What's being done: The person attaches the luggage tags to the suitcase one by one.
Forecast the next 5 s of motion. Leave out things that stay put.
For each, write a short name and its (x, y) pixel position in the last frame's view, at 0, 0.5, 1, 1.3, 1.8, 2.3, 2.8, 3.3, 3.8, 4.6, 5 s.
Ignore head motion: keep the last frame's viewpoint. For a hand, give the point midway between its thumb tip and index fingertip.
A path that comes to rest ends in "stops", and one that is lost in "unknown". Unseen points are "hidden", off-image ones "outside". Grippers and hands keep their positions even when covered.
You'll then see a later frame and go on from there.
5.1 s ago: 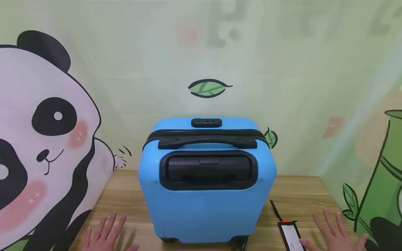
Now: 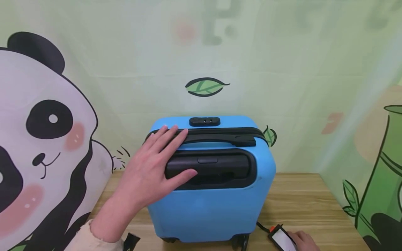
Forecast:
orange and black luggage tag with strap: hidden (285, 237) (292, 232) (298, 216) (312, 189) (310, 170) (292, 165) (278, 162) (267, 167) (251, 171) (248, 171)

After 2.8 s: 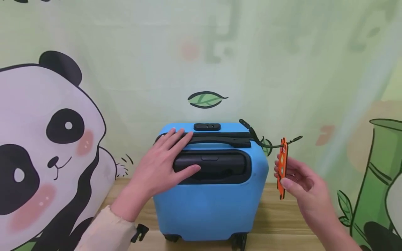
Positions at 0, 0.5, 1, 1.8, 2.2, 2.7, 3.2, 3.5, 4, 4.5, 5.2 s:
orange and black luggage tag with strap: (283, 168) (269, 165) (258, 168) (245, 172) (242, 171) (241, 170) (239, 170) (234, 171) (230, 174) (231, 172) (233, 184)
left hand: (194, 148) (212, 144) (234, 145) (224, 144) (225, 144) (227, 146) (228, 147) (227, 147) (223, 146) (221, 145) (207, 138)
right hand: (271, 164) (260, 161) (250, 165) (238, 169) (235, 171) (234, 169) (235, 167) (243, 157) (233, 153) (233, 156) (231, 164)

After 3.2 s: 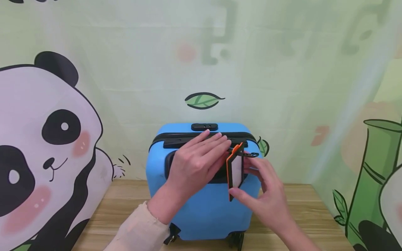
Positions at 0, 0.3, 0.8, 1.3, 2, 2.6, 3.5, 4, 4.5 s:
orange and black luggage tag with strap: (236, 170) (230, 172) (226, 174) (228, 173) (229, 184) (231, 184) (219, 174) stops
left hand: (225, 147) (223, 148) (220, 147) (217, 146) (204, 138) (205, 141) (201, 139) stops
right hand: (232, 167) (239, 157) (229, 154) (229, 156) (227, 164) (226, 163) (215, 157) (213, 155) (215, 159)

